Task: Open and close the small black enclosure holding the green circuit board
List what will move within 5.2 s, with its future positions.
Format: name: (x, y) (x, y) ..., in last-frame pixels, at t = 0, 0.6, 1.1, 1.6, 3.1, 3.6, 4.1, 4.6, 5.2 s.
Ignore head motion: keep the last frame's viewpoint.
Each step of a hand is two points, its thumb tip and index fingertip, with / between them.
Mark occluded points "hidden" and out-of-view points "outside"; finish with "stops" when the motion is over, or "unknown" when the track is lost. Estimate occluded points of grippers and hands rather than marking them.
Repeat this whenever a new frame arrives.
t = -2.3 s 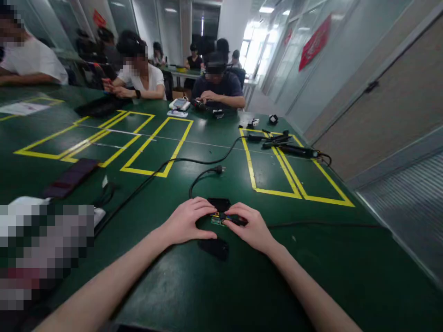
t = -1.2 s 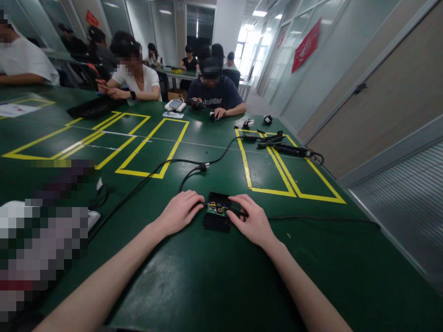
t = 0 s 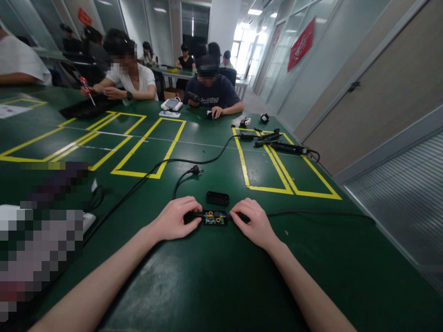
black enclosure lid: (217, 198) (217, 198) (216, 197) (217, 202) (215, 216) (217, 221) (216, 219) (218, 217) (226, 218)
black enclosure base: (215, 223) (215, 223) (215, 223) (215, 223) (215, 223) (217, 227) (215, 226) (215, 223) (226, 226)
left hand: (199, 217)/(201, 216) (198, 223)/(201, 222) (207, 226)/(217, 205) (208, 227)/(213, 216) (207, 226)/(215, 210) (211, 225)/(215, 216) (214, 228)/(218, 218) (212, 225)/(221, 209) (212, 226)/(225, 217)
right hand: (232, 211)/(231, 218) (227, 218)/(226, 225) (227, 210)/(220, 201) (226, 211)/(222, 210) (218, 227)/(214, 213) (218, 228)/(221, 222) (212, 226)/(220, 221) (215, 223)/(214, 217) (219, 235)/(224, 223)

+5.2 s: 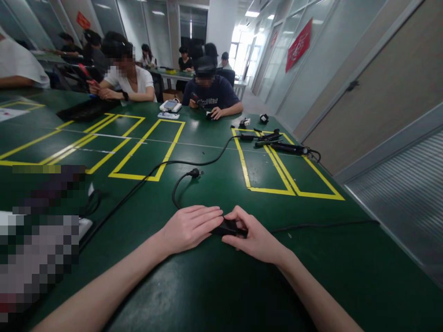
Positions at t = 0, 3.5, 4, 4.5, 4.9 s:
green circuit board with attached power cord: hidden (328, 196) (329, 197) (284, 203) (208, 247)
black enclosure lid: (228, 225) (322, 194) (324, 197) (282, 198) (203, 241)
black enclosure base: (228, 231) (325, 202) (320, 207) (277, 213) (213, 275)
left hand: (213, 230)/(227, 221) (215, 228)/(218, 229) (215, 228)/(218, 229) (215, 229)/(219, 229) (221, 262)/(209, 242)
right hand: (221, 240)/(226, 227) (315, 195)/(326, 196) (319, 197)/(330, 196) (271, 206)/(274, 203) (210, 261)/(200, 250)

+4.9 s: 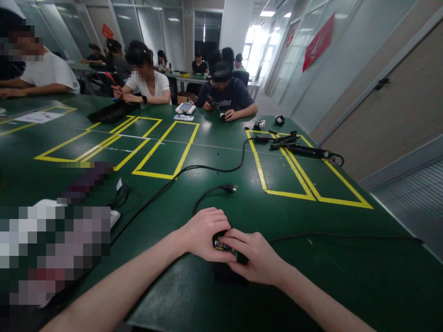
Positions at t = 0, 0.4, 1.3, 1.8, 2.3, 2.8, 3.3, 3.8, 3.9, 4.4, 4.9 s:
green circuit board with attached power cord: (224, 245) (234, 232) (231, 227) (230, 224) (232, 215) (233, 222) (228, 227) (228, 225) stops
black enclosure lid: (224, 238) (232, 213) (231, 207) stops
black enclosure base: (228, 273) (240, 256) (231, 241) (228, 238) (228, 238) (228, 238) (228, 232) (229, 228) (228, 229) (228, 222) (229, 224)
left hand: (237, 261)/(224, 241) (232, 253)/(239, 215) (219, 234)/(234, 218) (211, 221)/(215, 218) (215, 210)/(215, 212) (215, 213)/(209, 221) (212, 218)/(206, 224) (212, 220)/(212, 222) (212, 221)/(214, 222) (214, 216)/(216, 220) (219, 218)/(222, 211)
right hand: (226, 259)/(216, 247) (234, 236)/(228, 224) (232, 232)/(227, 220) (250, 227)/(252, 227) (251, 217)/(247, 220) (250, 222)/(249, 231) (245, 227)/(244, 230) (245, 225)/(240, 225) (244, 226)/(241, 227) (243, 223)/(242, 229) (239, 215)/(231, 212)

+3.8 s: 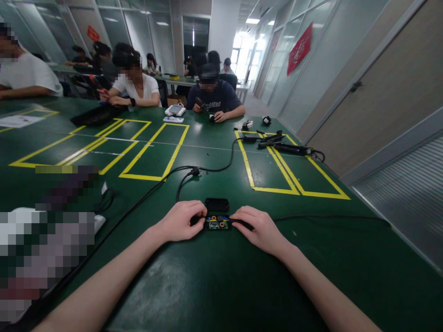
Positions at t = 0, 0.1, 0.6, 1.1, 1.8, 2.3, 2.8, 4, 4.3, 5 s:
black enclosure lid: (217, 205) (217, 205) (217, 205) (218, 205) (220, 208) (218, 220) stops
left hand: (202, 219)/(202, 221) (202, 220)/(203, 222) (203, 215)/(206, 219) (209, 217)/(212, 210) (208, 217)/(209, 204) (208, 230)/(210, 219) (215, 225)/(218, 215) (220, 222)/(214, 222) (220, 233)/(212, 222) (219, 226)/(210, 223)
right hand: (234, 222)/(230, 222) (234, 224)/(231, 224) (232, 220)/(232, 226) (229, 213)/(221, 210) (231, 211)/(226, 202) (227, 230)/(229, 226) (223, 227)/(218, 217) (232, 228)/(222, 219) (229, 231)/(220, 221) (221, 230)/(215, 217)

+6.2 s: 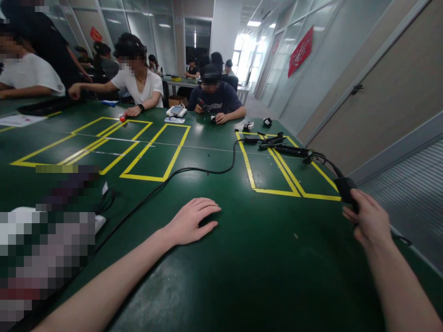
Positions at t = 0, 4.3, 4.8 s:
green circuit board with attached power cord: hidden (288, 199) (222, 235)
black enclosure lid: hidden (286, 196) (217, 230)
black enclosure base: hidden (280, 204) (215, 261)
left hand: (217, 223)/(224, 212) (216, 222)/(221, 217) (222, 258)/(214, 234)

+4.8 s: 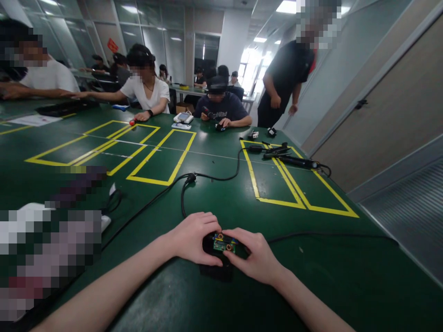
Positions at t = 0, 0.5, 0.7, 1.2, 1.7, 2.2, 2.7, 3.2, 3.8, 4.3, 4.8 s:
green circuit board with attached power cord: (224, 243) (224, 243) (222, 242) (222, 239) (223, 235) (223, 230) (221, 224) (224, 233) stops
black enclosure lid: (223, 237) (221, 232) (221, 228) (227, 223) (225, 216) stops
black enclosure base: (217, 270) (219, 260) (219, 262) (219, 262) (221, 255) (221, 246) (221, 245) (221, 245) (222, 237) stops
left hand: (223, 268)/(216, 241) (220, 250)/(218, 233) (219, 260)/(223, 227) (223, 265)/(224, 222) (222, 248)/(222, 229) (212, 229)/(219, 224) (209, 219)/(205, 222) (212, 221)/(201, 233) (210, 222)/(202, 230) (204, 228)/(204, 231) (210, 222)/(206, 230)
right hand: (226, 251)/(219, 237) (227, 250)/(222, 238) (225, 246)/(219, 237) (224, 244)/(219, 239) (229, 243)/(223, 230) (230, 237)/(218, 222) (240, 228)/(236, 228) (244, 231)/(237, 233) (241, 233)/(235, 234) (238, 232)/(233, 231) (237, 228)/(238, 239)

